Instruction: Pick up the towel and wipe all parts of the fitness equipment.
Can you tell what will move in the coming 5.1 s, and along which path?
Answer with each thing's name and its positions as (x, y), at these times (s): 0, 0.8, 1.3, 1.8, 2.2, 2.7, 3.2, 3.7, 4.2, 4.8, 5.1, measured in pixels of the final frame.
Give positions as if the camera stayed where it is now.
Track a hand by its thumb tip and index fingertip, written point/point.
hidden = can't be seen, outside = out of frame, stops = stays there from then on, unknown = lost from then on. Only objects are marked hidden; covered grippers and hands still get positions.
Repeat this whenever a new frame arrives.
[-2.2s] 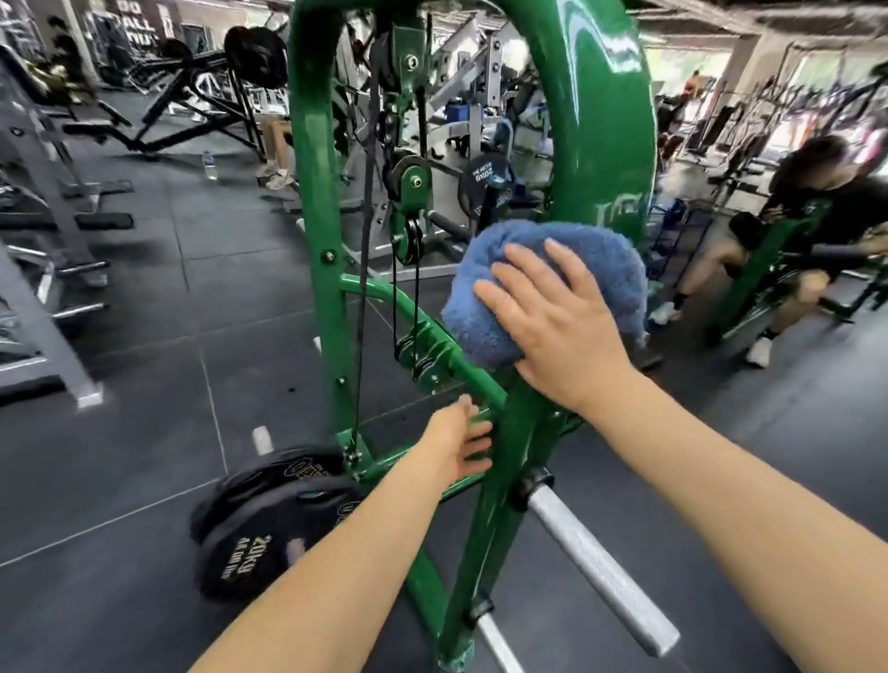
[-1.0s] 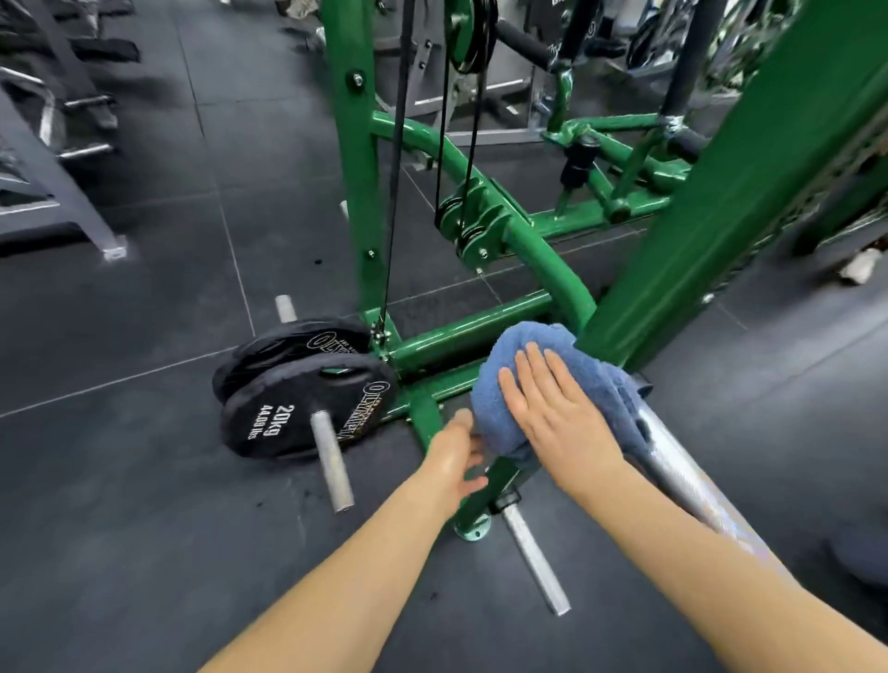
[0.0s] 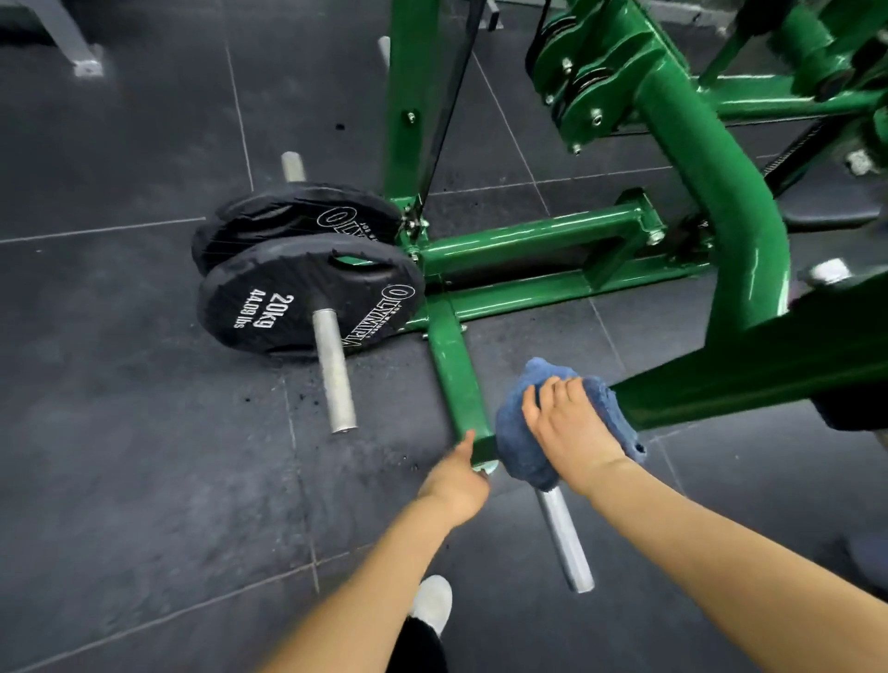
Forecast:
blue towel: (558, 423) (487, 446) (471, 449) (468, 405) (460, 398) (442, 348) (459, 402) (440, 345) (413, 332) (447, 367) (460, 407)
left hand: (481, 468)/(472, 422) (440, 480)/(448, 444) (440, 451)/(445, 444) (441, 408)/(446, 378) (425, 395)/(427, 371) (415, 376)/(417, 350) (417, 396)/(426, 370) (399, 362)/(395, 338) (382, 355)/(379, 329) (396, 381)/(406, 355) (400, 394)/(417, 371)
right hand: (548, 429)/(530, 372) (474, 442)/(470, 411) (462, 445)/(467, 427) (455, 429)/(469, 402) (446, 396)/(474, 380) (433, 345)/(447, 320) (445, 442)/(465, 415) (440, 339)/(453, 323) (403, 328)/(400, 307) (440, 375)/(461, 353) (459, 421)/(476, 405)

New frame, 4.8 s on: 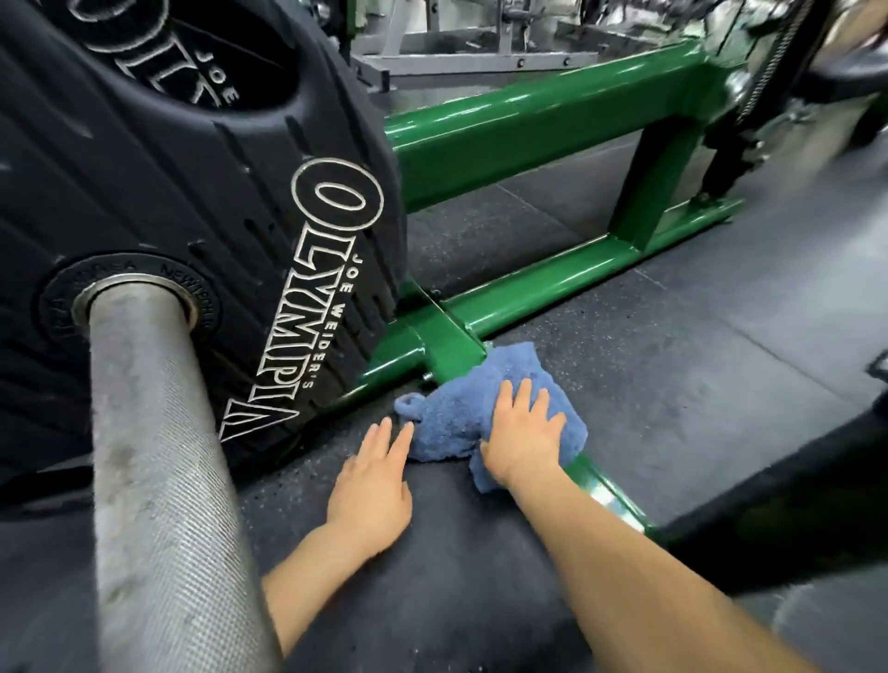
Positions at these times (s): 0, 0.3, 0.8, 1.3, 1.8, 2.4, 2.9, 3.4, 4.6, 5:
blue towel: (493, 413) (555, 487) (537, 468) (482, 397) (209, 413) (140, 343) (208, 552) (203, 400) (293, 518) (270, 455)
left hand: (400, 475)/(404, 412) (421, 500)/(439, 434) (372, 530)/(367, 456) (218, 516)/(231, 525) (78, 370)/(166, 400) (107, 385)/(160, 398) (106, 426)/(144, 445) (24, 415)/(133, 429) (159, 368)/(206, 431) (185, 402)/(214, 430)
right hand: (487, 435)/(511, 377) (571, 518)/(587, 469) (520, 467)/(562, 416) (502, 385)/(501, 383) (119, 380)/(117, 337) (6, 314)/(111, 286) outside/(113, 445) (53, 410)/(144, 338) (126, 516)/(138, 445) (108, 380)/(143, 381)

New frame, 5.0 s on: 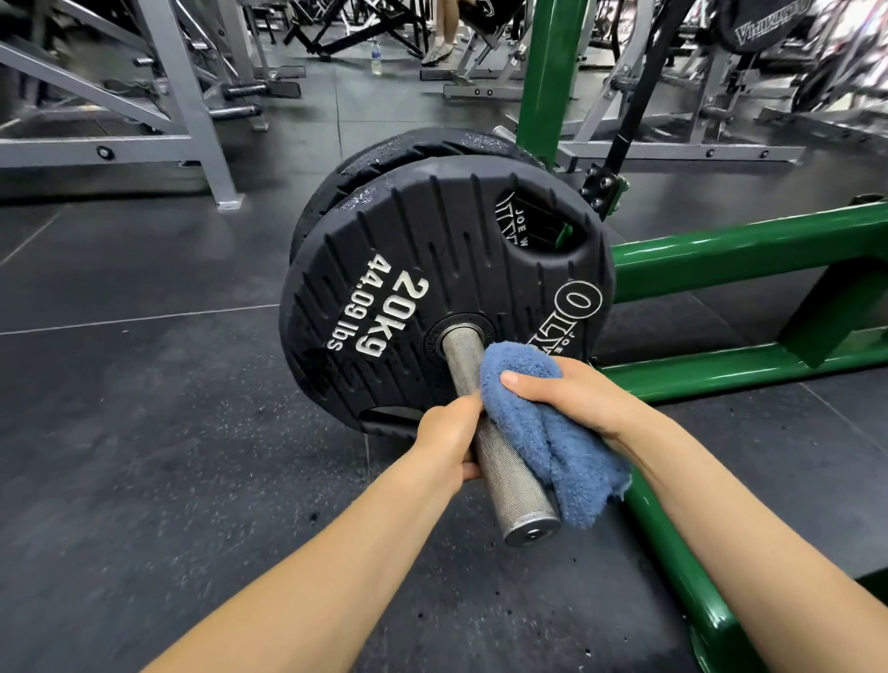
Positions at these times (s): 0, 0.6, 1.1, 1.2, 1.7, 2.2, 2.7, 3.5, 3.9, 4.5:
blue towel: (551, 430) (551, 451) (494, 383) (486, 369) (496, 399) (512, 466) (522, 416) (589, 555) (566, 551) (613, 556)
left hand: (502, 395)/(497, 412) (443, 384)/(466, 416) (413, 379)/(437, 383) (410, 370)/(428, 371) (391, 360)/(424, 361) (425, 401)/(459, 397) (435, 399)/(451, 409) (522, 448)/(530, 486) (519, 453)/(528, 485) (513, 451)/(519, 496)
right hand: (499, 378)/(496, 381) (487, 416)/(495, 398) (421, 366)/(455, 335) (421, 349)/(459, 316) (435, 392)/(465, 347) (456, 432)/(508, 397) (471, 395)/(477, 388) (559, 558)/(567, 483) (518, 543)/(554, 467) (561, 534)/(571, 467)

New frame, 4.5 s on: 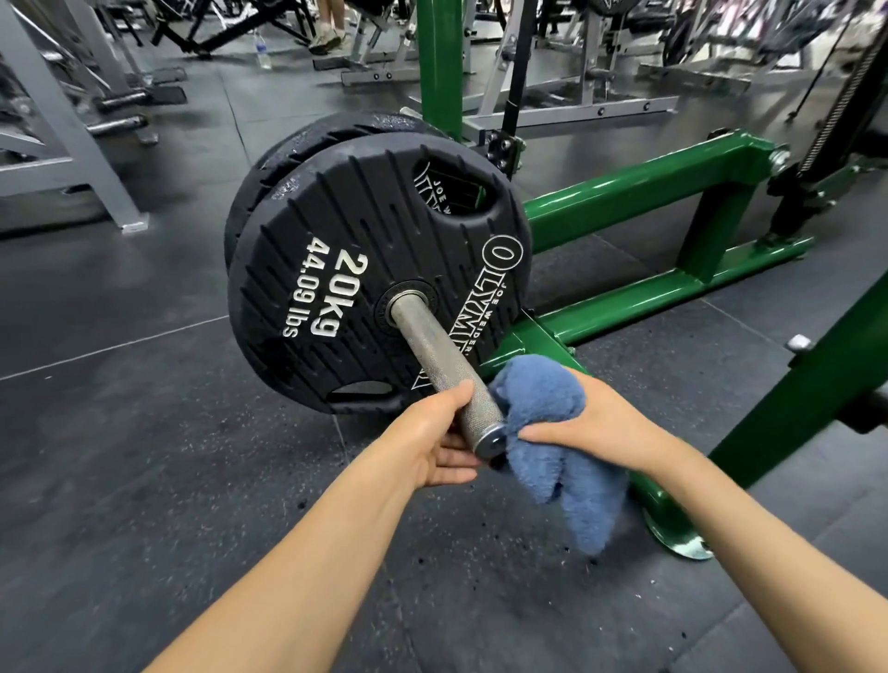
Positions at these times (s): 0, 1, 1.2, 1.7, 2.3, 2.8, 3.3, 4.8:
blue towel: (559, 441) (448, 356) (442, 395) (426, 362) (446, 387) (466, 434) (400, 282) (371, 187)
black 20 kg weight plate: (386, 280) (386, 280) (386, 280) (386, 280) (386, 280) (386, 280) (386, 280) (384, 301)
left hand: (469, 385)/(481, 421) (398, 325)/(415, 350) (388, 362)/(419, 377) (403, 324)/(392, 314) (408, 361)/(418, 361) (442, 392)/(444, 400) (380, 249)/(399, 225) (257, 193)/(247, 230)
right hand: (518, 436)/(517, 383) (391, 386)/(394, 313) (389, 359)/(409, 318) (400, 319)/(399, 303) (408, 350)/(419, 307) (441, 379)/(455, 355) (355, 234)/(380, 243) (326, 124)/(375, 119)

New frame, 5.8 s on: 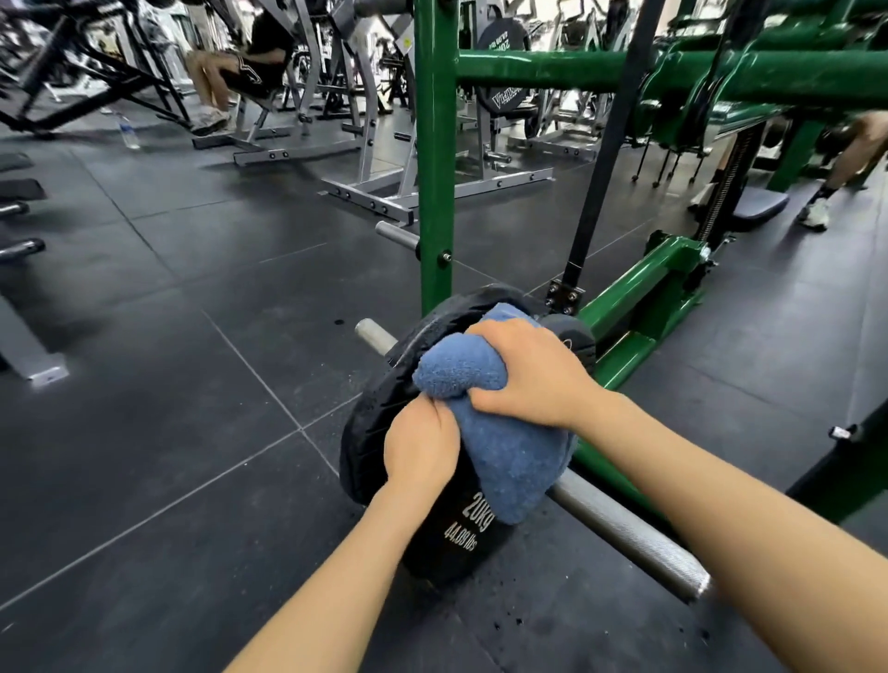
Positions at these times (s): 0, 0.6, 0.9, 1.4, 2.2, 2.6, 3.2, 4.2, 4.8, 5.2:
blue towel: (499, 413) (529, 400) (555, 373) (531, 372) (522, 390) (543, 369) (524, 383) (527, 374) (518, 396) (564, 353)
left hand: (434, 386)/(444, 411) (469, 407)/(460, 419) (443, 348)/(458, 381) (424, 407)/(443, 422) (436, 386)/(438, 432) (457, 367)/(464, 407) (447, 366)/(456, 419) (463, 377)/(464, 389) (458, 379)/(470, 407) (501, 371)/(481, 367)
right hand: (473, 389)/(465, 352) (505, 367)/(499, 325) (532, 346)/(532, 310) (504, 321)/(515, 297) (503, 349)/(503, 309) (522, 330)/(519, 296) (514, 345)/(503, 301) (515, 325)/(523, 294) (519, 344)/(524, 301) (549, 312)/(560, 288)

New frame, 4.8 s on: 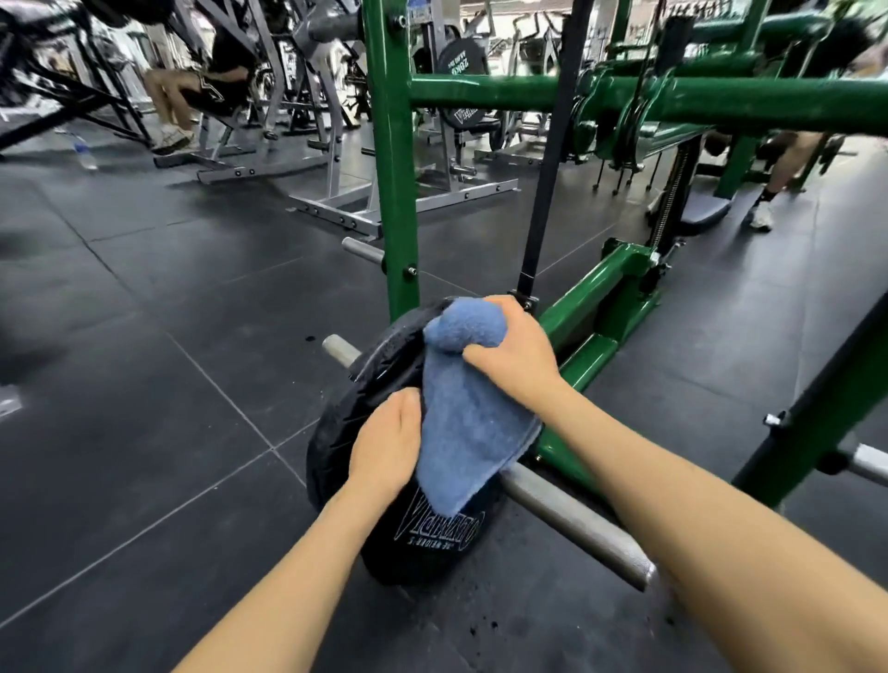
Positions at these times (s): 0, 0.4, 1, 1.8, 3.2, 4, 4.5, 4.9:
blue towel: (472, 402) (517, 359) (498, 360) (515, 342) (481, 374) (467, 384) (483, 373) (426, 425)
black 20 kg weight plate: (458, 461) (462, 447) (473, 441) (447, 447) (414, 451) (417, 457) (423, 454) (398, 455)
left hand: (415, 390)/(428, 416) (456, 379)/(439, 376) (437, 342)/(443, 383) (427, 364)/(432, 392) (417, 385)/(438, 372) (412, 382)/(432, 401) (414, 385)/(436, 396) (369, 460)/(402, 441)
right hand: (469, 353)/(474, 312) (501, 321)/(512, 298) (484, 310)/(528, 271) (491, 311)/(516, 287) (464, 335)/(497, 303) (454, 351)/(481, 316) (467, 336)/(494, 305) (421, 415)/(435, 358)

